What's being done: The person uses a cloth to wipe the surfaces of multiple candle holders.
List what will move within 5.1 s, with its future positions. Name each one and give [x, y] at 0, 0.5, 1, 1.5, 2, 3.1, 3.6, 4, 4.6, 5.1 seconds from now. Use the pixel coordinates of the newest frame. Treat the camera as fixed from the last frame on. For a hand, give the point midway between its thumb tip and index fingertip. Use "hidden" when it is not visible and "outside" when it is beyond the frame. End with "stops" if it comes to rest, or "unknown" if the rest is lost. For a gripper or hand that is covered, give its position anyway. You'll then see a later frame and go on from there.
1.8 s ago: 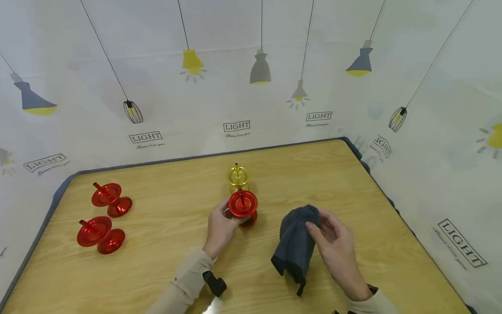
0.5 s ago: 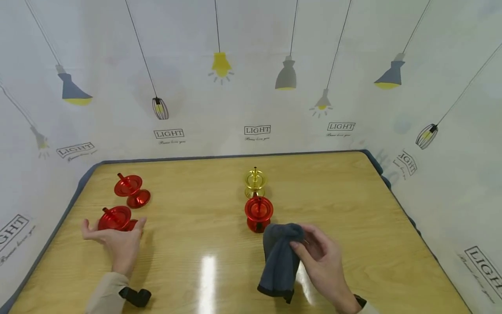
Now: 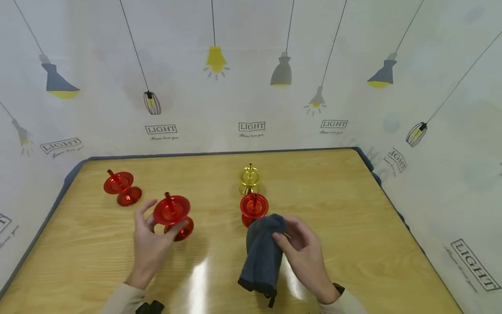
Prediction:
dark blue cloth: [264, 253] [276, 255] [269, 267] [268, 273] [269, 267] [263, 266] [263, 268] [261, 256] [256, 260] [257, 257]
red metal candle holder: [174, 216] [243, 240] [244, 244] [243, 261] [245, 252] [241, 245] [236, 253] [238, 238] [233, 245] [233, 239]
left hand: [173, 208] [248, 233] [252, 240] [256, 256] [254, 248] [251, 242] [246, 246] [245, 235] stops
right hand: [273, 223] [282, 220] [272, 230] [267, 237] [271, 232] [271, 226] [265, 231] [268, 221] [265, 231] [266, 228]

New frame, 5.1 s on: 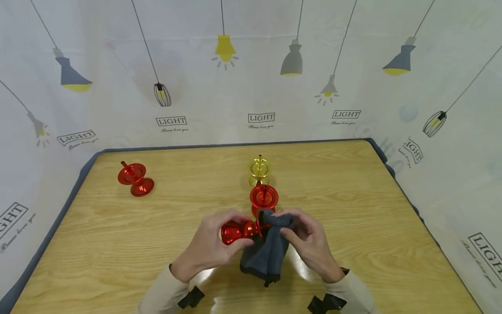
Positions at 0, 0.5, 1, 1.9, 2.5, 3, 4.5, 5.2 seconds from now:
red metal candle holder: [245, 230] [246, 230] [244, 242] [246, 239] [247, 237] [245, 242] [240, 226] [237, 229]
right hand: [277, 220] [278, 219] [273, 227] [276, 222] [277, 221] [275, 222] [271, 212] [270, 215]

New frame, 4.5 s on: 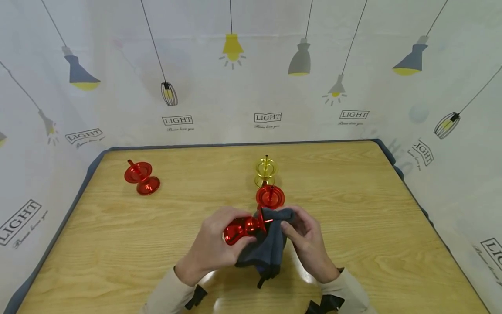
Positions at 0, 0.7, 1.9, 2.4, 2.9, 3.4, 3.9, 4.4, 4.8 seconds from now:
dark blue cloth: [267, 244] [266, 248] [266, 254] [266, 252] [264, 254] [267, 252] [267, 257] [269, 250] [268, 249]
red metal candle holder: [246, 227] [244, 230] [244, 236] [245, 233] [242, 235] [244, 235] [242, 244] [239, 239] [242, 244]
left hand: [254, 224] [254, 225] [253, 233] [255, 229] [251, 233] [252, 233] [249, 234] [242, 233] [246, 237]
right hand: [277, 213] [276, 217] [275, 220] [276, 219] [274, 222] [274, 219] [277, 222] [273, 222] [264, 229]

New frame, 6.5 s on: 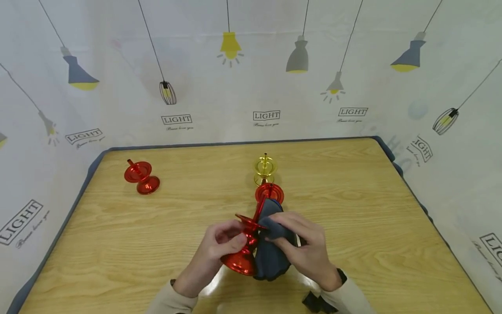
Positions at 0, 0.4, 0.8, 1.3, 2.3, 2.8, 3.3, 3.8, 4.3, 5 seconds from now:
dark blue cloth: [272, 242] [273, 236] [273, 243] [270, 247] [259, 236] [253, 231] [248, 231] [244, 231] [249, 233] [250, 236]
red metal candle holder: [248, 242] [248, 237] [248, 243] [246, 241] [238, 228] [231, 225] [226, 226] [222, 224] [228, 227] [228, 230]
left hand: [253, 230] [253, 229] [253, 233] [248, 233] [240, 224] [237, 219] [231, 218] stops
right hand: [268, 225] [267, 222] [266, 227] [262, 225] [253, 212] [247, 206] [240, 205] [239, 207] [243, 208] [245, 209]

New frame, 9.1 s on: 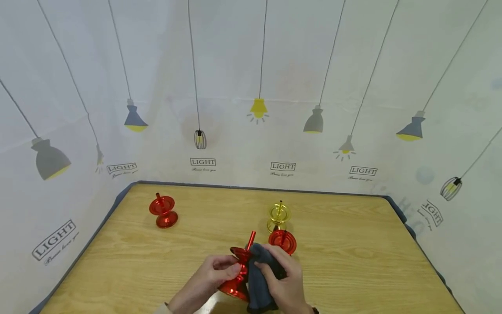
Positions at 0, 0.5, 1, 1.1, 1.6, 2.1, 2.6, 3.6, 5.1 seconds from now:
dark blue cloth: [261, 278] [263, 272] [260, 276] [260, 276] [264, 274] [260, 270] [264, 281] [274, 288] [272, 287]
red metal candle holder: [240, 270] [242, 264] [240, 269] [238, 268] [244, 266] [235, 262] [240, 256] [251, 261] [254, 255]
left hand: [245, 259] [244, 254] [244, 257] [244, 257] [247, 258] [240, 250] [247, 244] [253, 248] [258, 245]
right hand: [257, 250] [257, 243] [256, 247] [258, 246] [258, 247] [267, 243] [265, 249] [269, 254] [270, 249]

